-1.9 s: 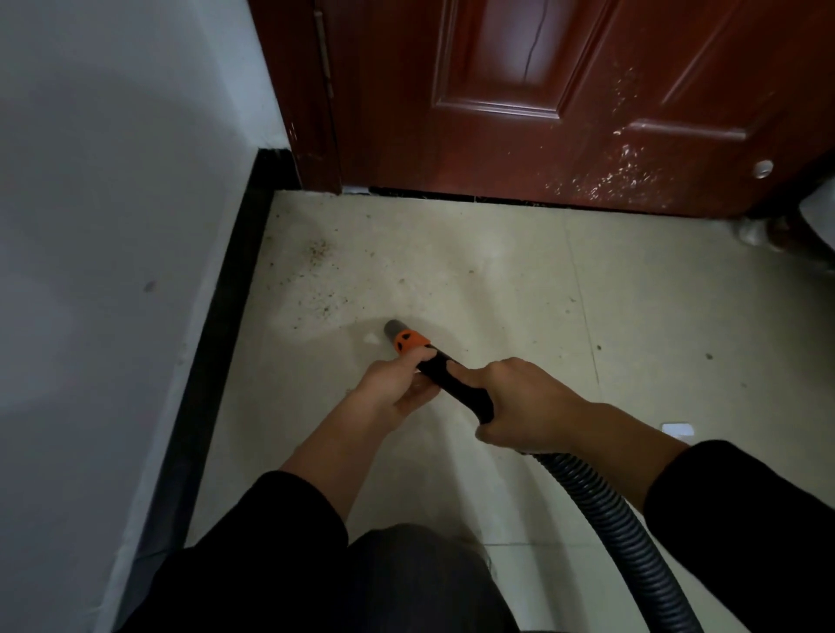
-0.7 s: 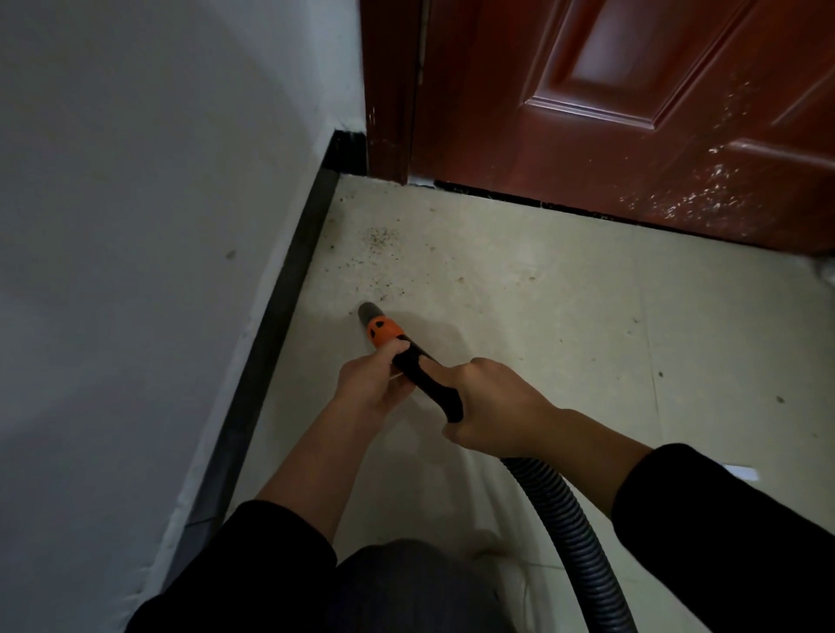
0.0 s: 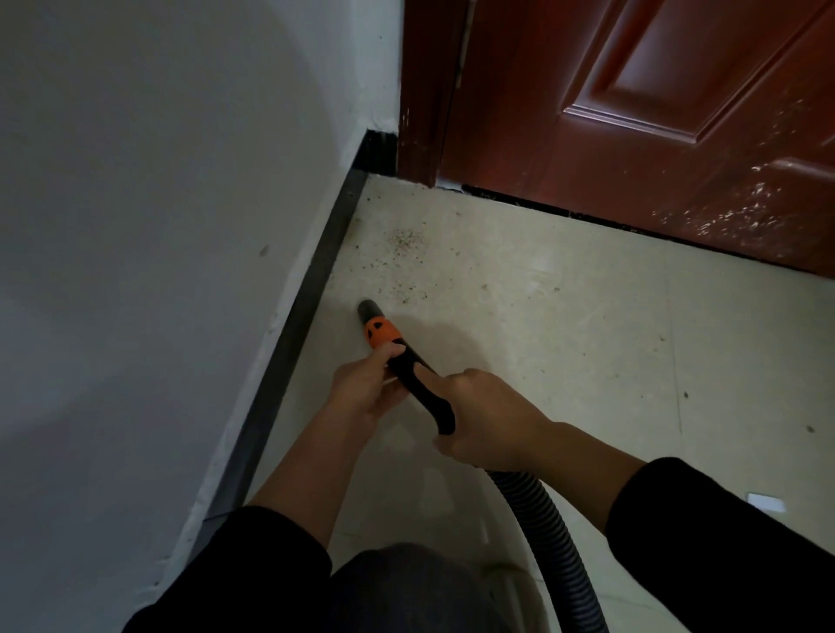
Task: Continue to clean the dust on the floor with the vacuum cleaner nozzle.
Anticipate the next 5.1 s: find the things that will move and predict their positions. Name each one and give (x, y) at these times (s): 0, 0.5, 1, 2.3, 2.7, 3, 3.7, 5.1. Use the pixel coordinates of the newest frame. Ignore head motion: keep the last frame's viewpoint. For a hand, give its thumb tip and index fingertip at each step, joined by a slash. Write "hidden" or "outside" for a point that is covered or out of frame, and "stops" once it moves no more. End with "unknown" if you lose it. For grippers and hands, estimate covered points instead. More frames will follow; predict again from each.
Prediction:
vacuum hose with black and orange nozzle: (408, 367) (473, 362) (504, 365) (531, 337) (522, 348) (528, 348) (527, 358) (393, 331)
left hand: (402, 349)/(405, 359) (466, 342)/(466, 353) (496, 342)/(494, 354) (524, 317)/(517, 331) (519, 330)/(515, 343) (526, 329)/(521, 338) (517, 330)/(514, 344) (380, 305)/(389, 320)
right hand: (436, 421)/(399, 344) (499, 422)/(466, 337) (538, 438)/(512, 378) (556, 389)/(530, 333) (545, 411)/(526, 335) (535, 425)/(536, 346) (556, 418)/(530, 340) (414, 382)/(384, 317)

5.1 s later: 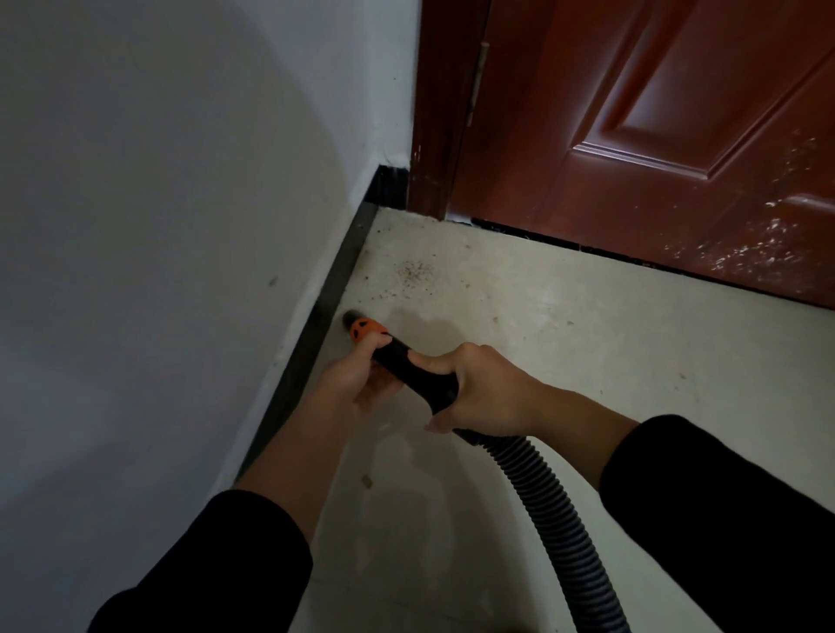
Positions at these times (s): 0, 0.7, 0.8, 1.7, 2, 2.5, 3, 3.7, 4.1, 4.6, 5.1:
vacuum hose with black and orange nozzle: (404, 364) (441, 342) (457, 340) (582, 359) (598, 361) (559, 326) (539, 297) (526, 288) (504, 311) (472, 318) (428, 335)
left hand: (391, 337)/(400, 353) (429, 317)/(435, 329) (446, 316)/(450, 328) (562, 330)/(565, 344) (580, 333)/(580, 347) (542, 300)/(543, 315) (523, 271)/(518, 286) (512, 263)/(506, 279) (489, 283)/(486, 299) (460, 293)/(464, 306) (421, 315)/(422, 324)
right hand: (426, 420)/(396, 350) (460, 398)/(437, 326) (477, 394)/(450, 325) (613, 419)/(580, 345) (638, 419)/(598, 345) (584, 379)/(555, 314) (556, 341)/(531, 290) (541, 332)/(519, 278) (518, 360)/(498, 299) (489, 369)/(468, 305) (450, 392)/(429, 321)

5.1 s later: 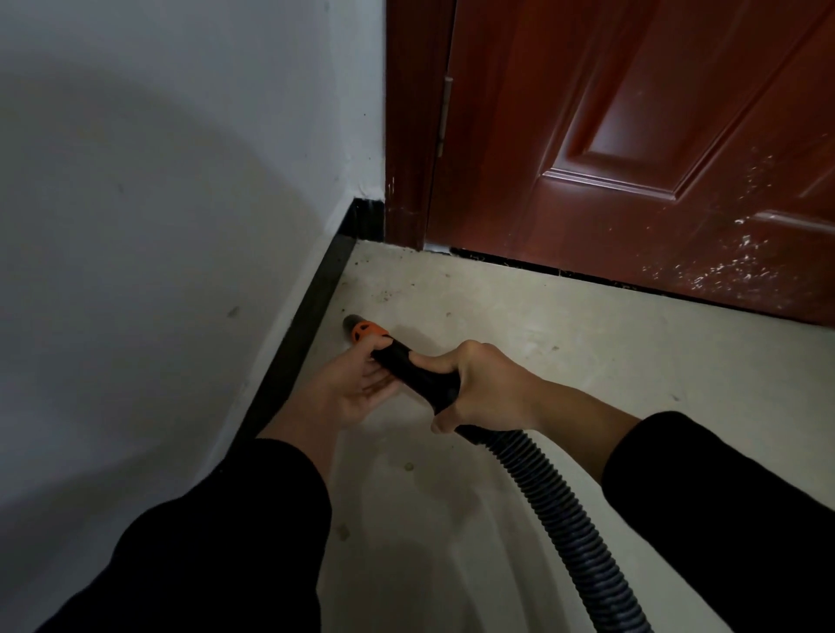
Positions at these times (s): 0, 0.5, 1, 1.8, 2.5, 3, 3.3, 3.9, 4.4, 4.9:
vacuum hose with black and orange nozzle: (403, 364) (384, 365) (435, 338) (441, 306) (428, 306) (388, 319) (390, 304) (393, 284) (418, 287) (444, 292)
left hand: (396, 344)/(399, 354) (376, 348)/(377, 358) (426, 315)/(431, 326) (426, 281)/(429, 296) (411, 281)/(411, 297) (368, 294)/(371, 307) (375, 278)/(375, 294) (381, 256)/(381, 274) (406, 260)/(410, 272) (433, 267)/(435, 279)
right hand: (427, 425)/(403, 349) (406, 428)/(383, 351) (448, 389)/(432, 319) (453, 349)/(432, 292) (440, 349)/(416, 297) (398, 364)/(373, 309) (395, 344)/(378, 288) (392, 322)/(385, 267) (419, 325)/(416, 267) (446, 330)/(441, 274)

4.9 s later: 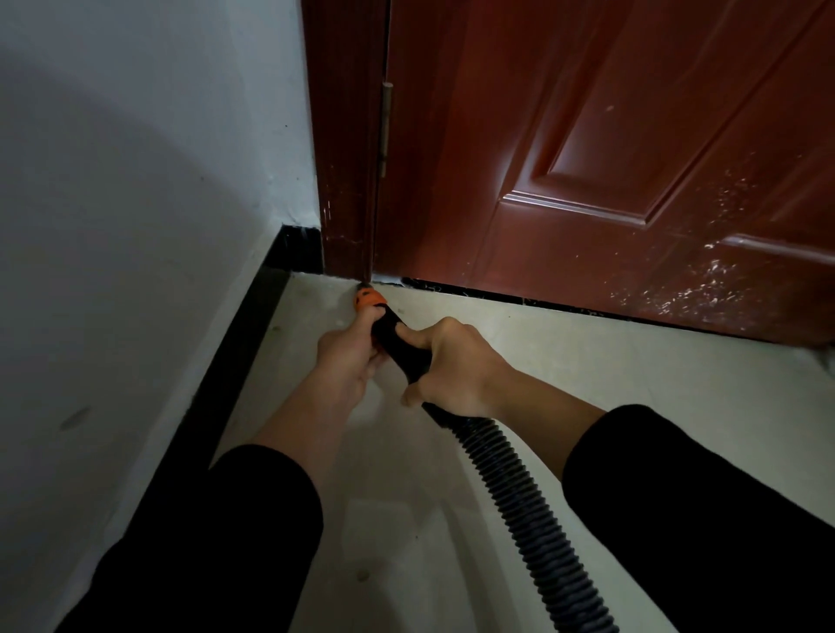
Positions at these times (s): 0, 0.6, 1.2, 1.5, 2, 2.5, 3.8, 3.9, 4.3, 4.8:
vacuum hose with black and orange nozzle: (395, 342) (448, 372) (395, 405) (432, 429) (479, 416) (371, 364) (336, 353) (335, 357) (322, 392) (318, 493)
left hand: (381, 309)/(385, 322) (435, 339)/(440, 353) (387, 377)/(394, 385) (425, 398)/(428, 412) (469, 387)/(468, 399) (355, 331)/(360, 345) (321, 313)/(315, 334) (320, 322)/(320, 339) (304, 360)/(303, 371) (296, 453)/(312, 468)
right hand: (400, 395)/(390, 321) (459, 434)/(444, 360) (414, 487)/(394, 387) (463, 517)/(435, 410) (515, 497)/(483, 398) (388, 429)/(367, 346) (338, 415)/(328, 334) (339, 423)/(327, 338) (336, 468)/(313, 376) (365, 588)/(314, 473)

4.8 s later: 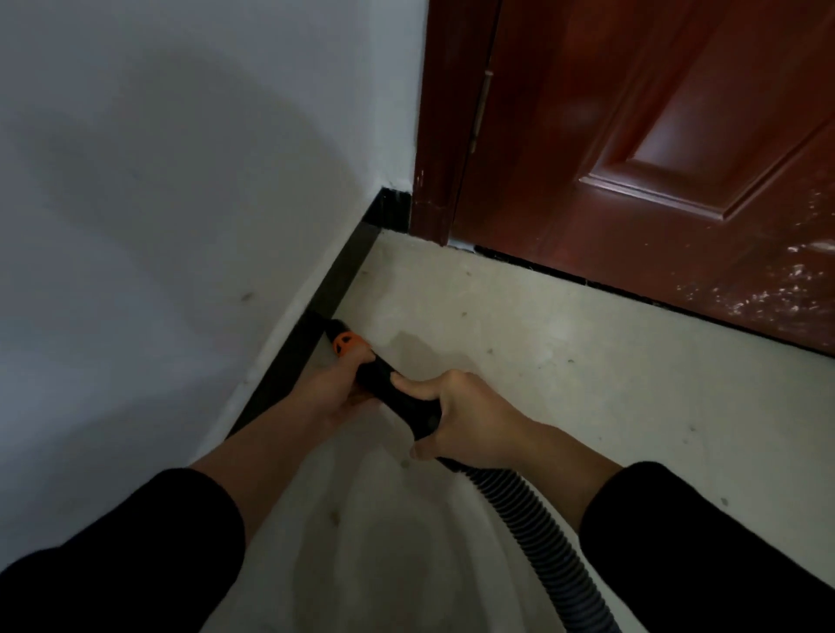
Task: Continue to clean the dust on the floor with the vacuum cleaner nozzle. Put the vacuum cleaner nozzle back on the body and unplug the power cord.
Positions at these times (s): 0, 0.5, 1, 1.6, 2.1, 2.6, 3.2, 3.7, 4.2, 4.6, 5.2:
vacuum hose with black and orange nozzle: (385, 384) (384, 499) (433, 533) hidden hidden hidden hidden hidden hidden hidden hidden
left hand: (372, 356)/(381, 370) (374, 483)/(378, 497) (398, 481)/(395, 475) unknown
right hand: (409, 447)/(385, 367) (459, 570)/(391, 476) outside/(488, 467) unknown

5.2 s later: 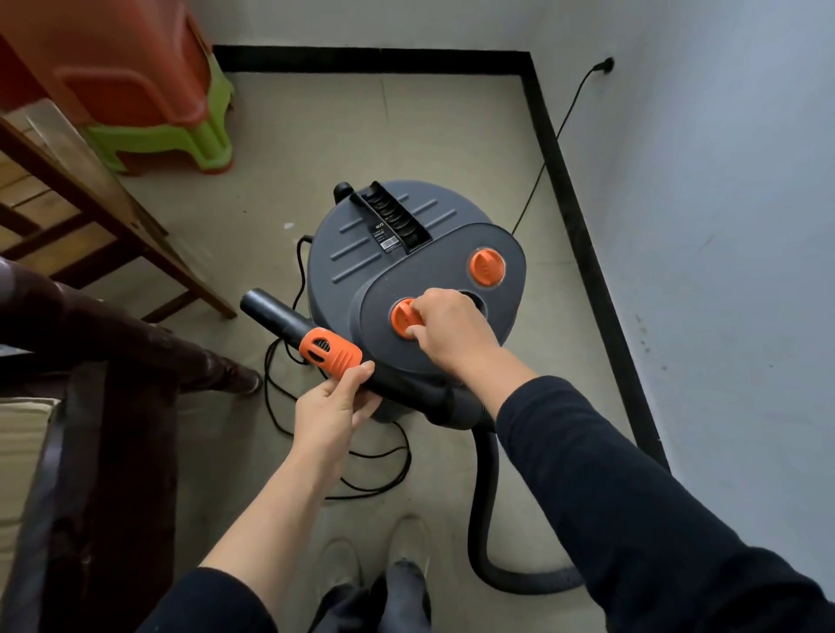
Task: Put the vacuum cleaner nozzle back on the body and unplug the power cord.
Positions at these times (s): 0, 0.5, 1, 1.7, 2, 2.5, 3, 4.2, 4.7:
vacuum hose with black and orange nozzle: (402, 386) (431, 368) (430, 266) (408, 218) (386, 236) (389, 243) (386, 244) (519, 173) (519, 173)
left hand: (368, 365)/(372, 371) (399, 341)/(402, 344) (396, 229)/(398, 241) (380, 208)/(349, 198) (372, 247)/(358, 214) (352, 295)/(344, 266) (374, 271)/(339, 242) (623, 142)/(603, 141) (636, 69)/(618, 69)
right hand: (407, 318)/(419, 312) (546, 428)/(541, 393) (621, 339)/(638, 320) (492, 179)/(461, 136) (435, 212)/(411, 181) (465, 205)/(438, 187) (447, 222)/(409, 185) (666, 133)/(657, 117) (680, 59)/(673, 50)

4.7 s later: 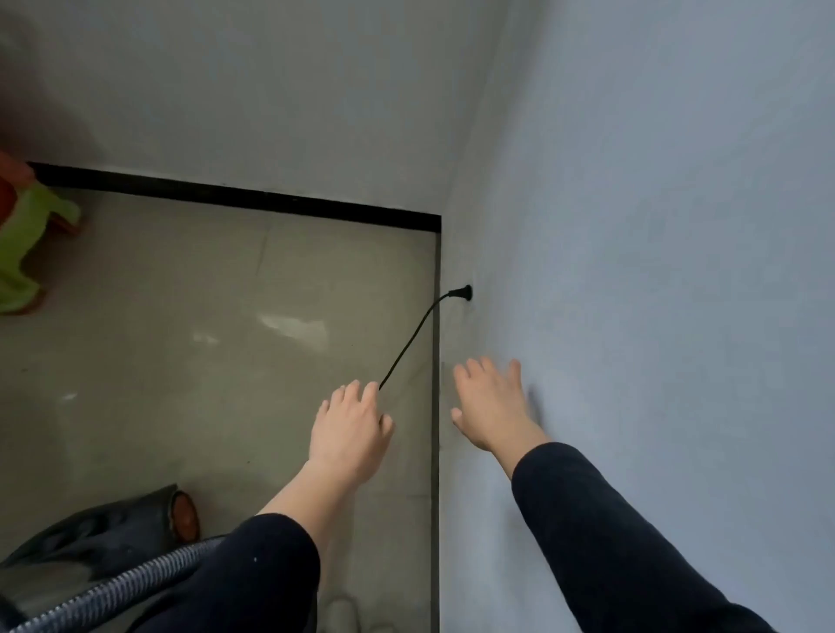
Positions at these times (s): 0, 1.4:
black power cord with plug: (462, 292) (402, 293)
left hand: (381, 406)/(374, 386) (385, 306)/(383, 315)
right hand: (455, 400)/(459, 373) (476, 314)/(469, 286)

